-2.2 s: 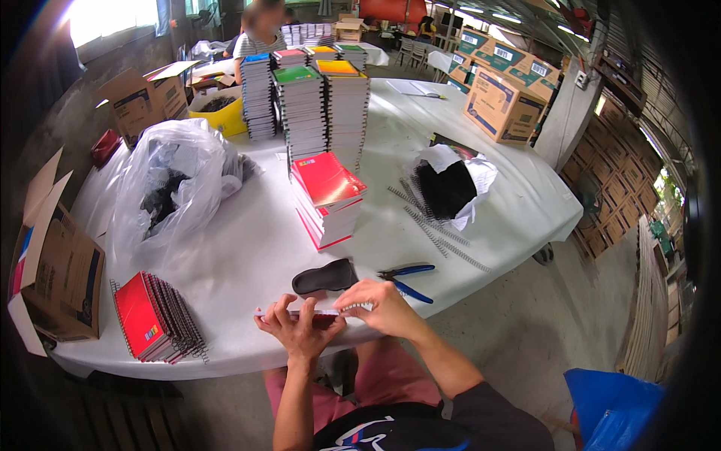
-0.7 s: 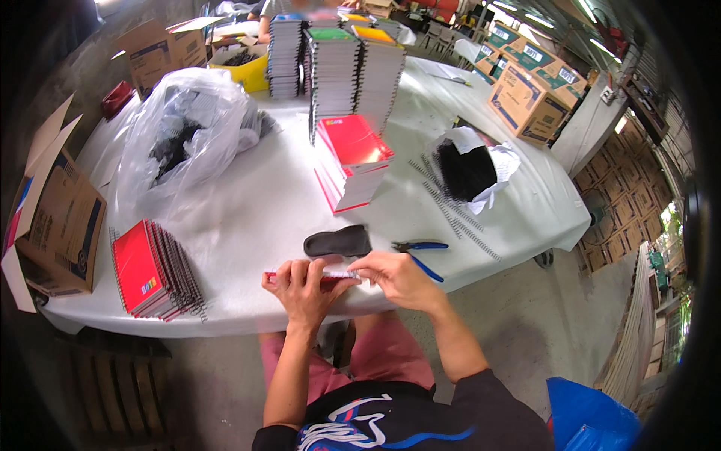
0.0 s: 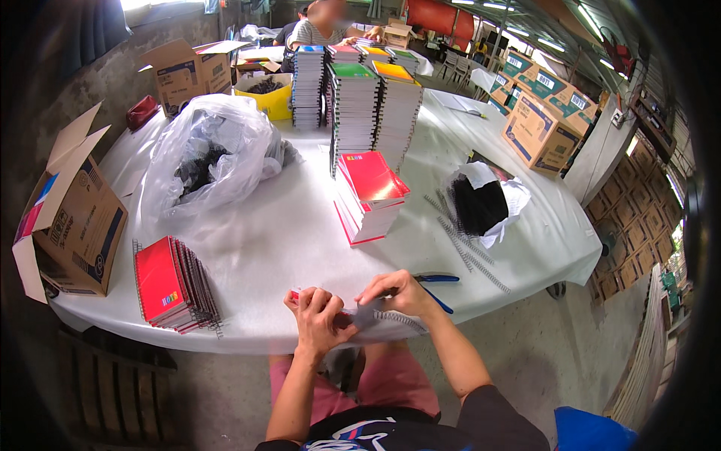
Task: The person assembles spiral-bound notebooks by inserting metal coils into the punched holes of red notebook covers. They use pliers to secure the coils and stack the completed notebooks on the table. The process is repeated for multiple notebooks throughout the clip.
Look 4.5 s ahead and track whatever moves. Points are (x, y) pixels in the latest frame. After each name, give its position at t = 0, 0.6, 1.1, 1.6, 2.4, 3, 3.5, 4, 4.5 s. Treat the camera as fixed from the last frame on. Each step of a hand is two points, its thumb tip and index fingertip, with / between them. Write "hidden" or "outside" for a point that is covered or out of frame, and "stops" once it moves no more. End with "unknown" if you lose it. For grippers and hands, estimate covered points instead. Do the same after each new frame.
black rubber pad: (367, 312) (393, 305) (368, 307) (339, 280) (421, 245) stops
blue-handled pliers: (433, 286) (433, 286) (433, 286) (433, 286) (433, 286) (370, 319) (343, 322) (416, 280) (418, 278)
red notebook: (336, 313) (335, 311) (324, 303) (338, 306) (332, 287) (334, 288) (322, 279) (295, 293) (168, 276)
metal spiral coil: (391, 318) (372, 310) (365, 309) (351, 303) (332, 274) (340, 275) (335, 276) (289, 270) (178, 256)
left hand: (365, 316)/(338, 309) (361, 317)/(330, 302) (353, 310)/(312, 288) (359, 313)/(307, 283) (312, 288)/(283, 271) (333, 294)/(321, 286) (328, 301)/(321, 288) (256, 304)/(234, 287) (188, 323)/(148, 314)
right hand: (373, 309)/(367, 304) (379, 305)/(373, 297) (364, 303)/(349, 296) (347, 287)/(331, 280) (431, 285)/(431, 253) (366, 332)/(367, 304) (352, 335)/(344, 313) (397, 289)/(405, 268) (205, 220)/(197, 204)

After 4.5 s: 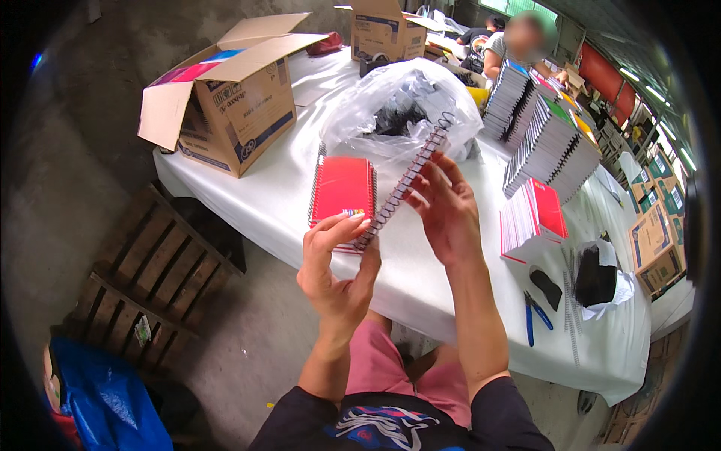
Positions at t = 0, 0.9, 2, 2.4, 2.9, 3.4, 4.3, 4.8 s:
red notebook: (397, 194) (349, 191) (359, 187) stops
red notebook: (549, 209) (549, 209) (566, 203) (472, 290) (463, 284) (462, 291) (462, 286) (467, 293)
metal spiral coil: (406, 183) (319, 189) hidden hidden hidden hidden hidden hidden
metal spiral coil: hidden hidden hidden (580, 336) (581, 318) (525, 305) (513, 301) (512, 327)
left hand: (379, 244)/(353, 215) (327, 218)/(314, 193) (438, 276)/(431, 257) (483, 300)/(486, 277) (486, 298)/(477, 284) (485, 305)/(475, 292) (486, 304)/(474, 288) (482, 314)/(469, 290)
right hand: (439, 168)/(432, 150) (379, 152)/(366, 154) (557, 220)/(584, 196) (477, 312)/(494, 278) (568, 325)/(578, 311) (505, 307)/(508, 296) (495, 298)/(495, 299) (548, 298)/(550, 287)

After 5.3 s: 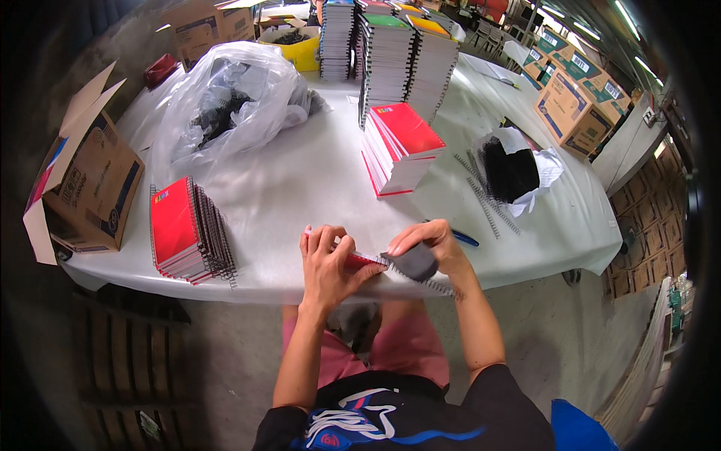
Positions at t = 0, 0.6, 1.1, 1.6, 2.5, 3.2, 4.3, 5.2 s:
black rubber pad: (413, 262) (382, 229) (372, 225) (352, 227) (445, 208) stops
blue-handled pliers: (460, 236) (460, 236) (460, 236) (460, 236) (387, 257) (355, 265) (443, 245) (443, 245)
red notebook: (355, 259) (356, 255) (358, 258) (356, 260) (345, 219) (333, 219) (166, 214) (170, 222)
metal spiral coil: (413, 277) (400, 259) (379, 257) (363, 256) (349, 218) (339, 210) (145, 225) (149, 228)
left hand: (381, 269)/(349, 253) (370, 260)/(335, 239) (370, 264)/(320, 231) (367, 265)/(317, 232) (336, 246)/(325, 242) (325, 244)/(311, 239) (163, 261)/(151, 248) (135, 340)/(117, 297)
right hand: (403, 255)/(392, 246) (394, 233)/(381, 223) (377, 231)/(368, 221) (369, 231)/(358, 218) (380, 279)/(376, 250) (373, 272)/(362, 254) (172, 173)/(177, 159) (428, 138)/(445, 138)

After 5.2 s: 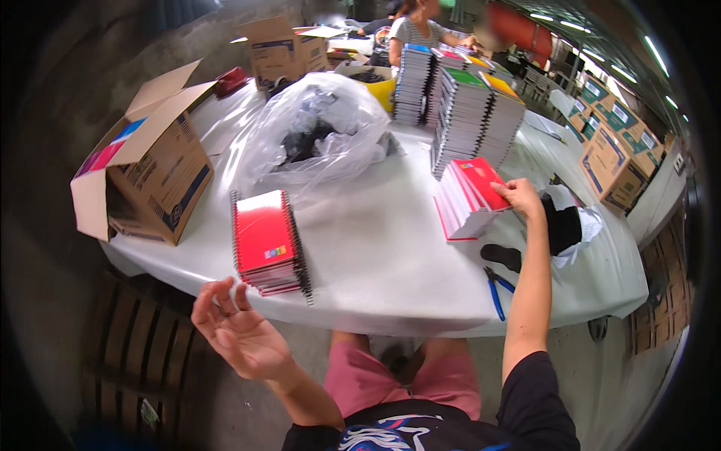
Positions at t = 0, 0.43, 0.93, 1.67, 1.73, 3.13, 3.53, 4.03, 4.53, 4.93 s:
black rubber pad: (502, 256) (502, 256) (502, 256) (502, 256) (502, 256) (497, 255) (468, 273) (477, 281) (442, 273) (435, 271)
red notebook: (484, 183) (439, 269) (429, 279) stops
metal spiral coil: hidden (552, 249) (541, 250) (492, 266) (492, 269) (490, 289) (491, 296) (479, 290) (474, 288) (469, 286)
left hand: (216, 336)/(202, 290) (448, 276)/(443, 242) (456, 286)/(426, 272) (456, 281)/(434, 268) (456, 282)/(435, 268) (450, 295)/(423, 276) (452, 295)/(422, 277) (448, 295)/(424, 273) (444, 289)/(408, 247) (443, 290)/(404, 246)
right hand: (491, 188)/(504, 188) (439, 267)/(442, 257) (530, 253)/(539, 235) (475, 276)/(473, 267) (473, 278)/(472, 269) (493, 267)/(492, 254) (480, 279)/(471, 274) (475, 274)/(461, 265) (461, 269)/(448, 259) (446, 265)/(435, 255)

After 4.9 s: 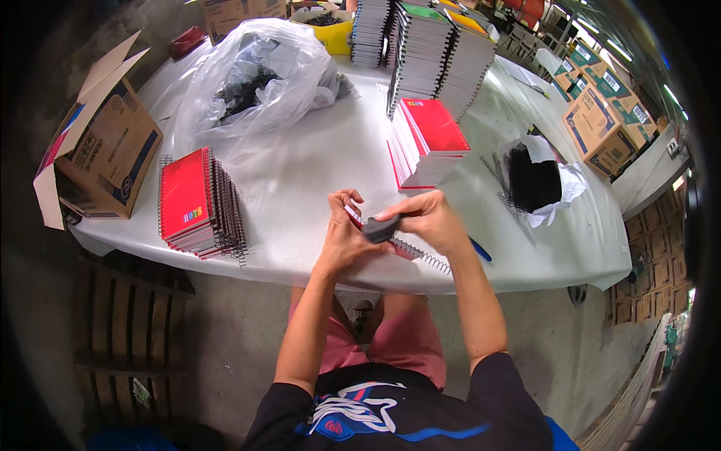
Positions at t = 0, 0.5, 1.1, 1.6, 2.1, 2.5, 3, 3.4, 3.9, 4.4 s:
black rubber pad: (382, 228) (372, 221) (484, 211) stops
blue-handled pliers: (478, 248) (478, 248) (450, 243) (420, 252) (390, 273) (385, 280) (468, 244) stops
red notebook: (381, 237) (384, 242) (384, 231) (379, 228) (376, 223) (374, 218) (344, 215) (204, 155) (191, 200) (188, 188)
metal spiral coil: (413, 250) (397, 245) (398, 218) (392, 218) (384, 219) (383, 210) (338, 181) (189, 160) (226, 191) (219, 185)
left hand: (396, 249)/(351, 198) (391, 249)/(349, 203) (368, 225)/(338, 197) (361, 239)/(350, 232) (365, 248)/(356, 245) (359, 247)/(354, 248) (313, 235)/(273, 232) (175, 236)/(152, 230) (169, 233)/(169, 211) (165, 225)/(165, 204)
right hand: (397, 220)/(384, 209) (392, 218)/(380, 206) (445, 258)/(454, 236) (414, 272)/(418, 227) (390, 279)/(383, 248) (383, 290)/(387, 260) (383, 237)/(395, 191) (243, 136)/(241, 113) (176, 176)/(165, 192) (210, 134)/(203, 152)

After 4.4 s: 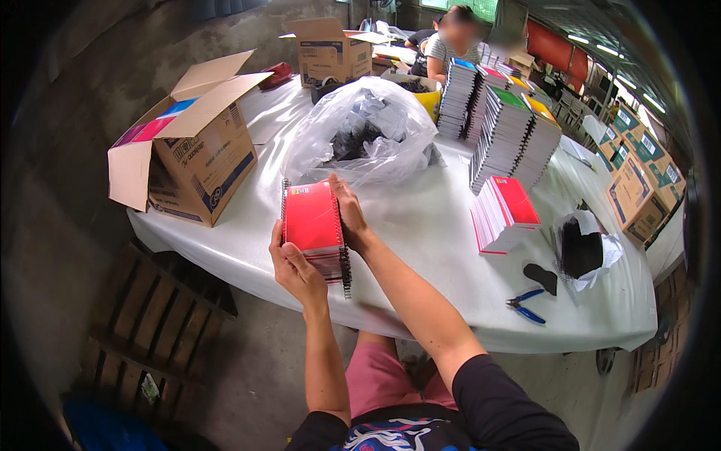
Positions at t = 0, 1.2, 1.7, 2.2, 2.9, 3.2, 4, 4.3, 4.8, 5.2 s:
black rubber pad: (541, 277) (541, 277) (539, 278) (542, 280) (542, 280) (542, 280) (542, 280) (542, 280) (553, 262) (501, 316)
red notebook: (515, 201) (481, 259) (461, 292) (451, 297) (457, 296) (457, 296) (458, 293) (459, 292) (468, 304) (464, 303)
metal spiral coil: hidden (593, 277) (577, 277) (567, 276) (506, 305) (508, 301) (504, 294) (503, 293) (521, 320) (521, 327)
left hand: (287, 242)/(281, 223) (504, 301)/(510, 274) (488, 304)/(473, 292) (478, 305)/(464, 296) (483, 307)/(474, 289) (482, 309)/(470, 290) (482, 302)/(473, 287) (480, 303)/(467, 292) (483, 314)/(463, 292) (481, 314)/(462, 293)
right hand: (335, 173)/(319, 186) (504, 268)/(511, 256) (549, 286)/(557, 276) (559, 280)/(561, 272) (499, 309)/(494, 302) (495, 308)/(494, 293) (494, 292)/(497, 295) (497, 295)/(496, 288) (550, 277)/(549, 266) (509, 306)/(506, 296)

